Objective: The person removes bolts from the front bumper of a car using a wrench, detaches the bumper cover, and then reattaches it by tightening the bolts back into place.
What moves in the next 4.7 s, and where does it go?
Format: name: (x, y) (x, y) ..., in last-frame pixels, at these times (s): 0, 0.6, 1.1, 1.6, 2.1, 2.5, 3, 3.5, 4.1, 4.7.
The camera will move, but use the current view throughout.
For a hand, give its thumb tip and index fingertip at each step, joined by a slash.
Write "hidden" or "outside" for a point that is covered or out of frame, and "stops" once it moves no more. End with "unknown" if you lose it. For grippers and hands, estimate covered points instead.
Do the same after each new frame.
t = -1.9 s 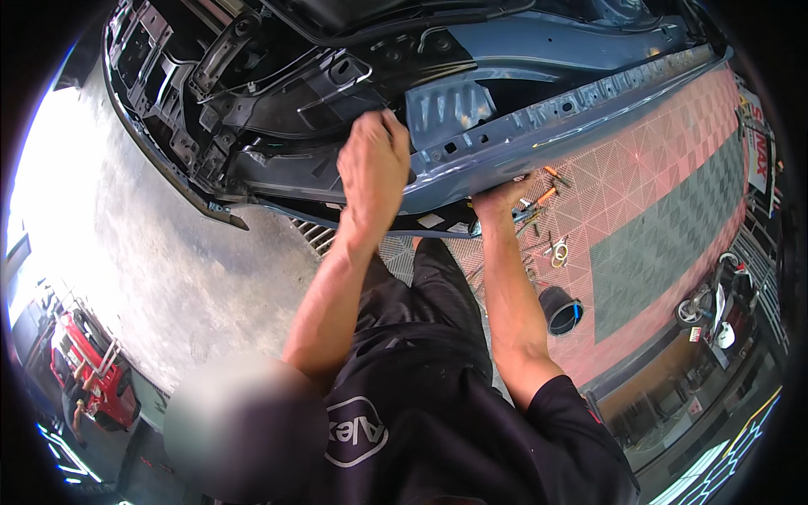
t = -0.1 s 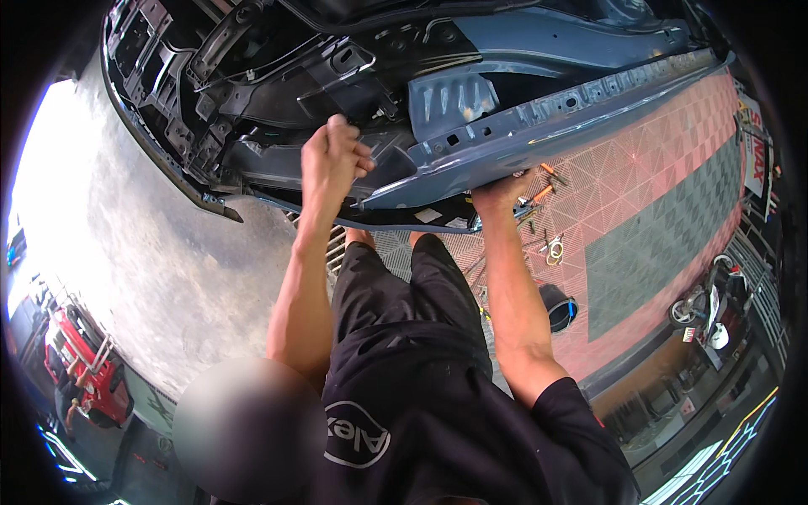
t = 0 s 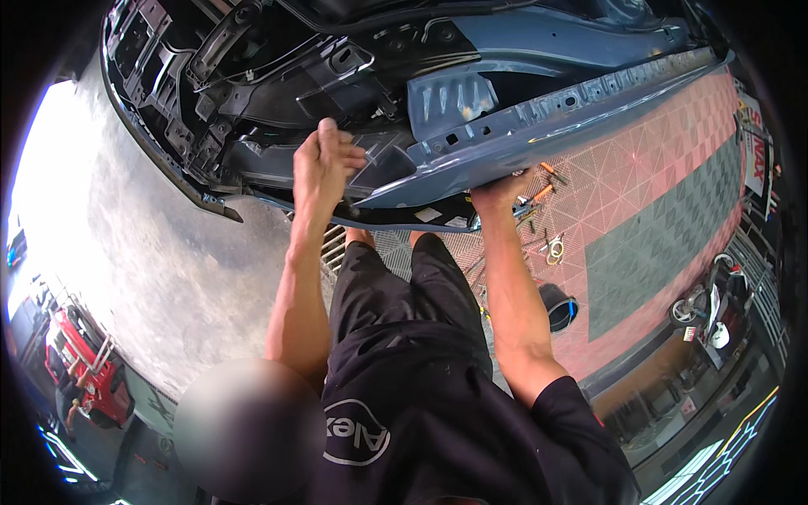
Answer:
small open-end wrench: hidden hidden hidden (335, 89) (291, 78) (285, 61) (284, 86) (358, 123) (377, 118) (321, 89)
left hand: (326, 120)/(345, 138) (313, 146)/(330, 151) (391, 134)/(394, 127) (326, 64)/(331, 73) (281, 60)/(288, 69) (280, 45)/(291, 55) (279, 70)/(290, 74) (348, 116)/(351, 103) (372, 117)/(371, 107) (307, 67)/(320, 74)
right hand: (539, 158)/(507, 132) (536, 151)/(503, 126) (537, 155)/(499, 131) (530, 170)/(476, 135) (526, 171)/(472, 122) (518, 165)/(467, 114) (523, 169)/(474, 122) (523, 164)/(476, 127) stops

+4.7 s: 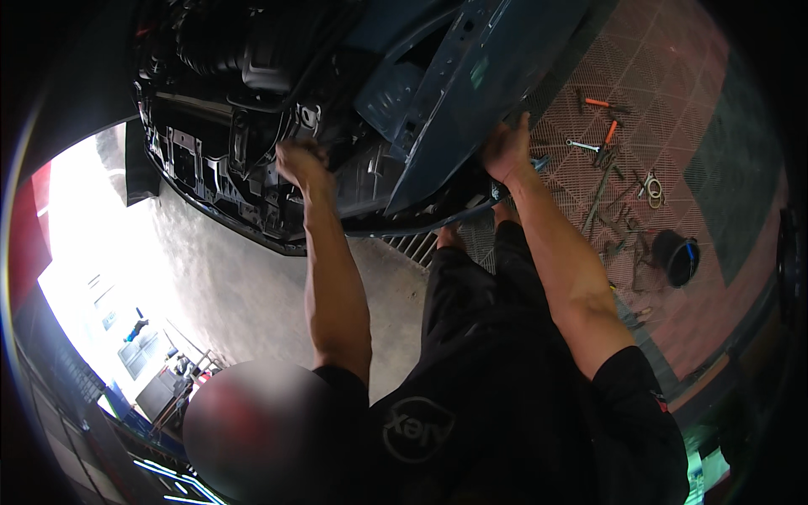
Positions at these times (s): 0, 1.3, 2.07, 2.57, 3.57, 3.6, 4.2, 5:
small open-end wrench: (311, 148) (315, 200) (364, 151) (364, 150) (319, 146) (319, 144) (325, 127) (330, 131)
left hand: (290, 140)/(304, 139) (301, 197)/(322, 193) (374, 153)/(360, 145) (374, 156)/(365, 145) (343, 132)/(327, 150) (343, 132)/(327, 150) (347, 122)/(331, 138) (350, 125)/(332, 140)
right hand: (527, 108)/(472, 105) (531, 101)/(483, 91) (534, 95)/(487, 85) (531, 94)/(486, 85) (528, 101)/(485, 92) (527, 102)/(485, 93) (527, 95)/(487, 87) (533, 102)/(496, 88)

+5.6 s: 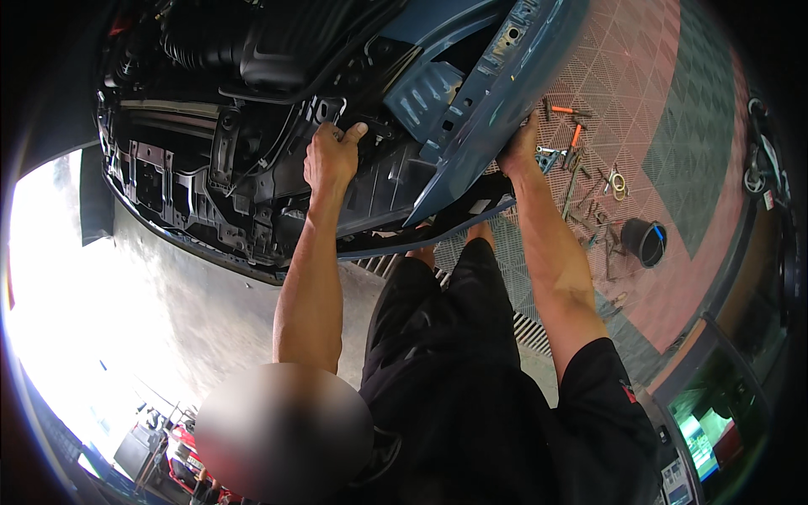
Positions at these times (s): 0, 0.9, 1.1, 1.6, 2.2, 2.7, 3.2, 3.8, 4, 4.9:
small open-end wrench: (340, 134) (337, 136) (327, 144) (329, 194) (352, 222) (348, 236) (288, 219) (289, 221) (290, 223) (299, 234)
left hand: (366, 126)/(340, 143) (363, 127)/(338, 142) (339, 134)/(337, 144) (332, 198)/(334, 191) (360, 222)/(358, 226) (355, 235)/(351, 237) (295, 208)/(277, 213) (291, 203)/(299, 218) (293, 202)/(298, 217) (305, 223)/(290, 227)
right hand: (536, 109)/(497, 97) (533, 110)/(494, 102) (533, 109)/(492, 103) (533, 111)/(494, 103) (534, 104)/(496, 92) (538, 103)/(498, 94) (536, 99)/(499, 92) (538, 102)/(502, 96) (538, 102)/(502, 97) (539, 99)/(514, 95)

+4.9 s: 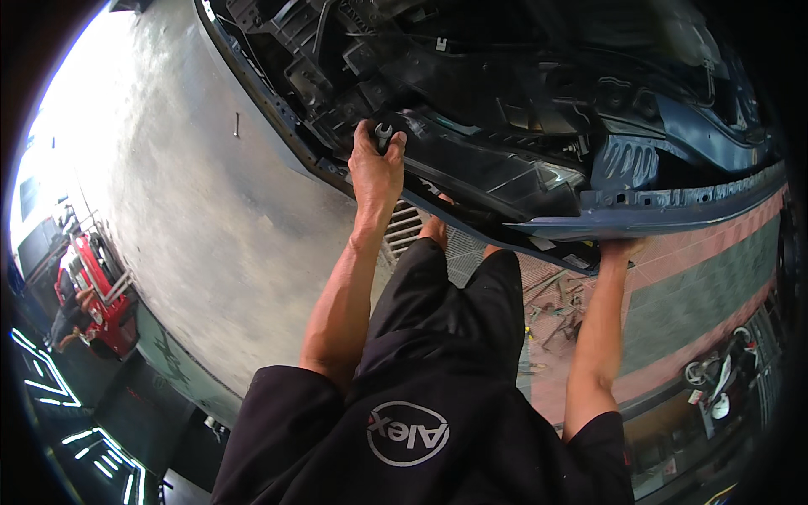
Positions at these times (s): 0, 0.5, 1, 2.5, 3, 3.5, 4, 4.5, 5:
small open-end wrench: (383, 136) (393, 133) (402, 127) (397, 310) (417, 295) (429, 319) hidden hidden hidden
left hand: (404, 133)/(376, 120) (409, 130)/(370, 118) (410, 134)/(376, 122) (403, 306)/(403, 303) (424, 292)/(426, 291) (435, 312)/(439, 319) (446, 248)/(465, 229) (475, 155)/(492, 150) (496, 161)/(511, 154)
right hand: (651, 220)/(636, 197) (661, 224)/(650, 207) (549, 195)/(566, 171) unknown

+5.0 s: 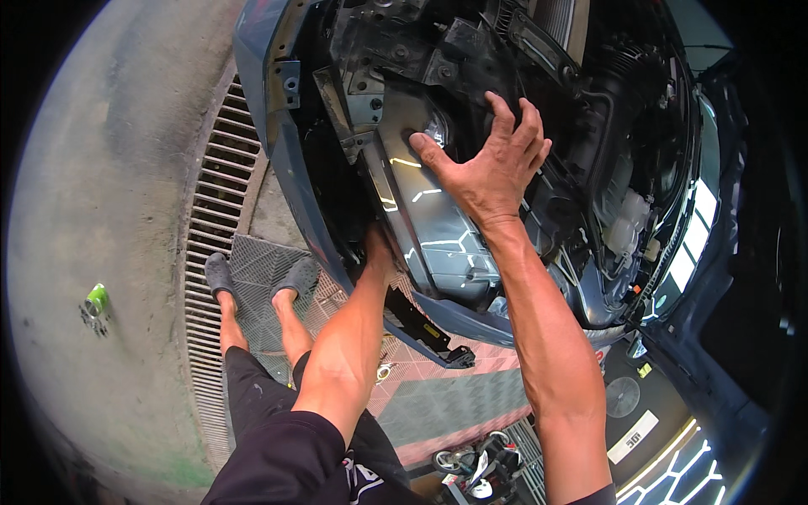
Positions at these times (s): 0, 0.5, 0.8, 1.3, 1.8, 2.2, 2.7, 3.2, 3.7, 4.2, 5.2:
blue-grey front bumper cover: (290, 177) (290, 177) (290, 177) (290, 177) (290, 177) (290, 177) (290, 177) (290, 177) (282, 259) (278, 251) (340, 210)
left hand: (379, 217)/(397, 219) (383, 228)/(397, 229) (379, 225)/(395, 229) (379, 239)/(391, 240) (378, 238)/(391, 239) (379, 237)/(393, 239) (375, 232)/(388, 238) (372, 211)/(383, 221) (378, 178)/(389, 189) (388, 178)/(399, 188) (378, 220)/(393, 229)
right hand: (418, 145)/(494, 98) (413, 143)/(485, 95) (410, 147)/(485, 92) (406, 146)/(482, 91) (399, 153)/(481, 88) (404, 146)/(485, 85) (400, 138)/(474, 82) (476, 347)/(483, 354) (394, 382)/(419, 387) (381, 384)/(408, 390) (492, 360)/(477, 331)

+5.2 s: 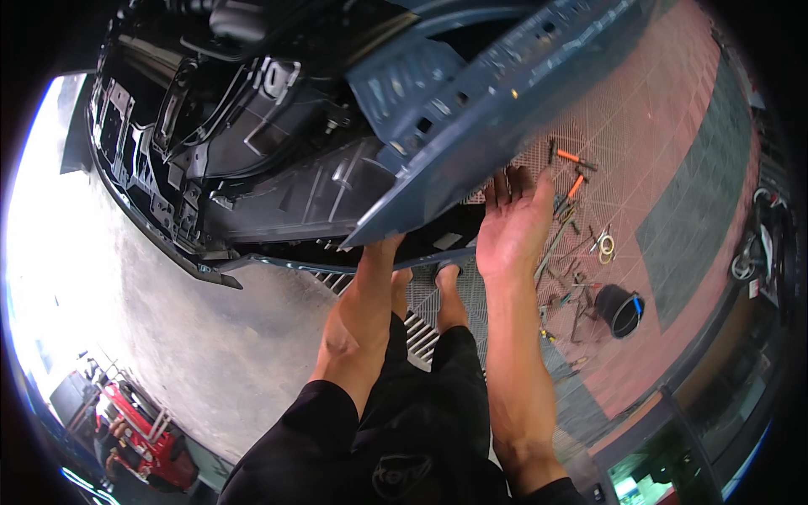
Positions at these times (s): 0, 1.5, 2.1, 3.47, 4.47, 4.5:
left hand: (370, 194)/(389, 181) (385, 198)/(401, 188) (384, 196)/(400, 187) (383, 191)/(398, 185) (358, 193)/(372, 187) (359, 192)/(373, 186)
right hand: (547, 171)/(515, 158) (550, 159)/(529, 136) (556, 150)/(530, 122) (551, 154)/(511, 121) (511, 147)/(465, 129) (513, 146)/(466, 128)

